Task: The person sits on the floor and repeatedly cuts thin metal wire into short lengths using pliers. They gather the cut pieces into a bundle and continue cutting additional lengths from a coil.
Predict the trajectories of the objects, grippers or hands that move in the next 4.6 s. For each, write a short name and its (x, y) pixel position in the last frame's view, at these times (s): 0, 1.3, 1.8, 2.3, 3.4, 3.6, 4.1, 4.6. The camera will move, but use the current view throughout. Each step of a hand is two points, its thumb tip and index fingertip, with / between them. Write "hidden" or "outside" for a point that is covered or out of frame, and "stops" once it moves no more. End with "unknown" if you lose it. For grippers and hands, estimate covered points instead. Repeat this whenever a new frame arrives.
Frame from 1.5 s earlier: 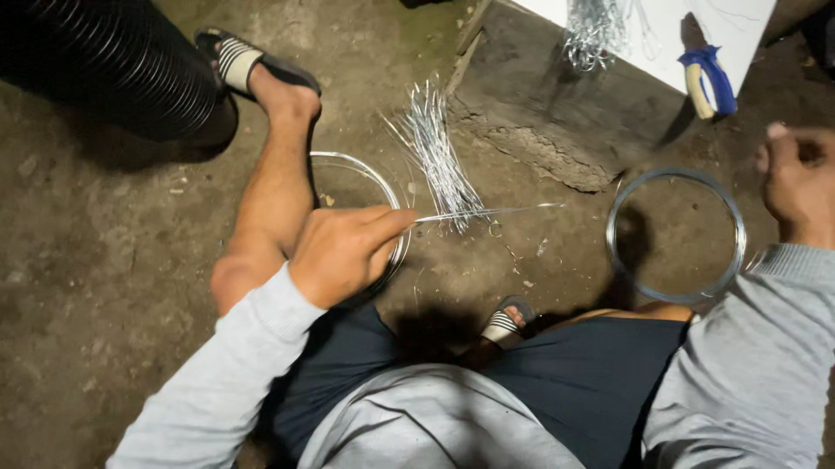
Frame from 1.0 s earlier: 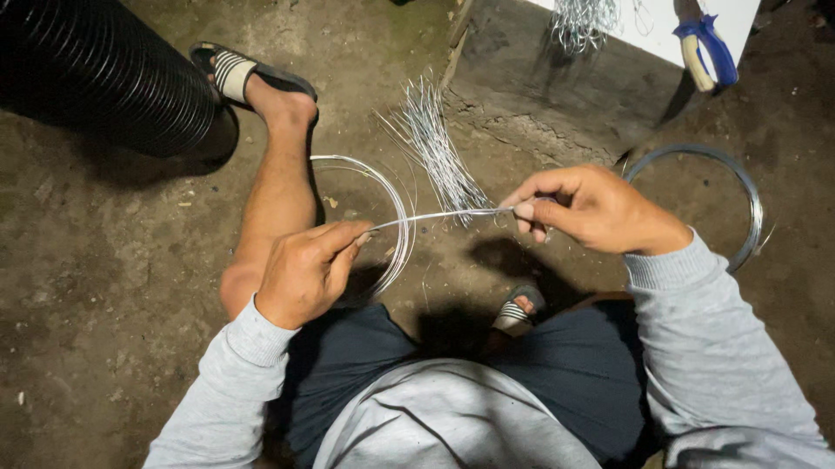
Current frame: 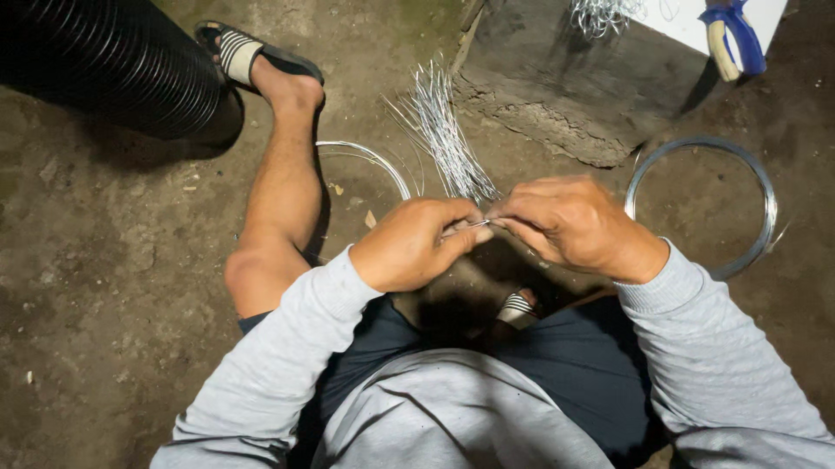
thin silver wire length: (485, 223) (487, 218) (482, 215) (475, 212) (477, 208) (474, 205) (474, 207) (459, 188)
left hand: (478, 233)/(479, 223) (471, 233)/(477, 212) (456, 235)/(471, 213) (462, 224)/(467, 212) (465, 219)/(466, 213) (462, 215)/(465, 208) (462, 217)/(467, 215) (446, 197)/(455, 197)
right hand: (504, 227)/(497, 214) (508, 224)/(500, 213) (496, 218)/(483, 217) (532, 208)/(494, 192) (504, 218)/(492, 199) (505, 212)/(496, 194) (514, 200)/(509, 188) (495, 203)/(468, 179)

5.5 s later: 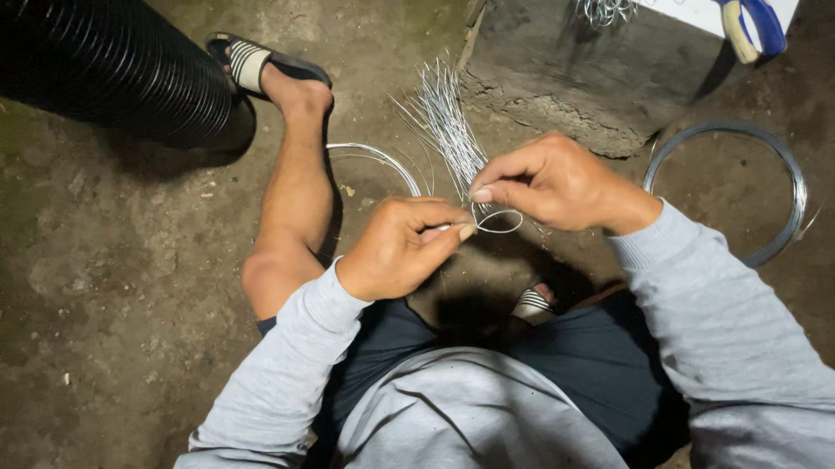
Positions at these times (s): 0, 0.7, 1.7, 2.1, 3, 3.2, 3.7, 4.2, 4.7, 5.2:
thin silver wire length: (478, 225) (450, 189) (463, 211) (456, 204) (456, 209) (469, 222) (488, 245) (447, 208) (485, 241) (446, 198)
left hand: (464, 230)/(469, 224) (435, 198)/(437, 189) (456, 223)/(455, 219) (444, 217)/(445, 208) (445, 220)/(444, 215) (453, 235)/(458, 226) (472, 253)/(476, 250) (437, 213)/(435, 212) (470, 250)/(468, 247) (434, 209)/(435, 207)
right hand: (486, 196)/(476, 190) (479, 216)/(469, 207) (478, 208)/(464, 208) (483, 233)/(479, 226) (483, 241)/(479, 238) (493, 217)/(487, 215) (490, 214)/(481, 214) (474, 244)/(467, 246) (494, 218)/(492, 220) (463, 226)/(452, 232)

